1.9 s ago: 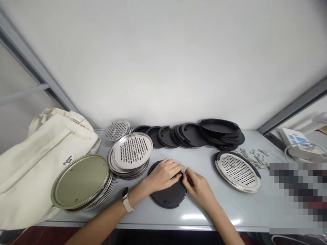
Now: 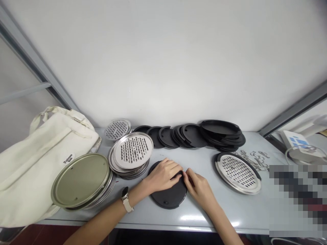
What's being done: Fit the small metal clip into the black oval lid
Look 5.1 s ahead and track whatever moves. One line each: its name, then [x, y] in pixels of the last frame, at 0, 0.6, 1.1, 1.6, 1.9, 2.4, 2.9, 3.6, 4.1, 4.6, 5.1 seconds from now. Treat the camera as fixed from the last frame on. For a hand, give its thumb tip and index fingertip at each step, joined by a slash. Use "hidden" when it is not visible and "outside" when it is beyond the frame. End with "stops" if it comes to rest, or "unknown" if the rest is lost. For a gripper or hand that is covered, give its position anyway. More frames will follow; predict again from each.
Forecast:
left hand: [181, 175]/[182, 172] [181, 176]/[183, 174] [181, 176]/[184, 173] [181, 176]/[187, 168] [180, 174]/[185, 167] [180, 173]/[184, 170] [180, 173]/[186, 170] [180, 174]/[187, 169] [180, 173]/[185, 168] stops

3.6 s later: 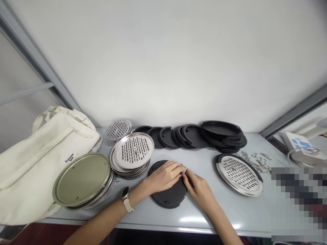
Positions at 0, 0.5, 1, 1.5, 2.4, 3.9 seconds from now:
left hand: [181, 175]/[188, 169] [180, 174]/[186, 169] [181, 174]/[186, 169] [181, 174]/[185, 168] [181, 174]/[185, 171] [177, 168]/[180, 170]

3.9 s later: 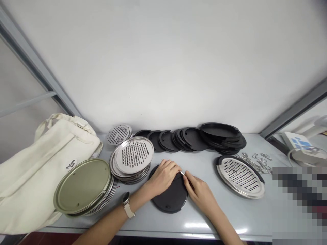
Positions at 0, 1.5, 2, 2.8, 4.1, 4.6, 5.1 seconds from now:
left hand: [177, 172]/[180, 173] [178, 178]/[174, 177] [178, 176]/[177, 174] [177, 181]/[175, 179] [179, 180]/[182, 176] stops

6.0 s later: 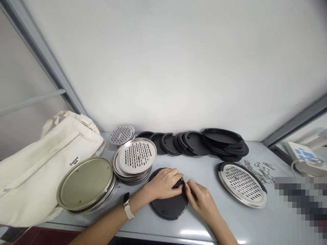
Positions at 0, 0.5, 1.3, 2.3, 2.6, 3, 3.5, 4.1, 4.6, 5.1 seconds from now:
left hand: [181, 186]/[181, 180] [181, 185]/[182, 180] [181, 186]/[182, 181] [181, 186]/[180, 181] [181, 186]/[181, 181] [181, 186]/[183, 180] [181, 183]/[184, 181] [180, 182]/[183, 173] [180, 181]/[181, 178] [182, 183]/[183, 176]
right hand: [186, 187]/[187, 192] [186, 186]/[185, 190] [186, 186]/[186, 190] [186, 186]/[185, 189] [185, 186]/[185, 189] [185, 186]/[186, 191] [190, 186]/[194, 195] [186, 183]/[186, 188] [185, 183]/[184, 186] [186, 184]/[183, 185]

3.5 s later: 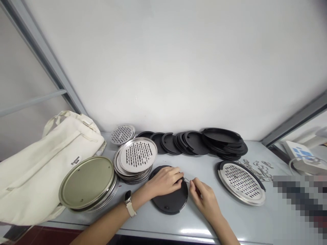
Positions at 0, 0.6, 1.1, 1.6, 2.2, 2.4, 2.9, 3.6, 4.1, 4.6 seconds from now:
left hand: [181, 181]/[184, 179] [181, 180]/[184, 172] [180, 180]/[181, 177] [183, 182]/[184, 175] [184, 182]/[184, 177] [184, 183]/[185, 177] [184, 183]/[186, 178] [184, 182]/[185, 179] [185, 183]/[185, 181] [185, 183]/[189, 175]
right hand: [191, 184]/[194, 194] [186, 182]/[186, 187] [186, 182]/[184, 185] [186, 183]/[183, 184] [187, 182]/[183, 184] [187, 182]/[183, 184] [185, 182]/[183, 185] [185, 181]/[184, 187] [186, 184]/[185, 186] [187, 184]/[187, 188]

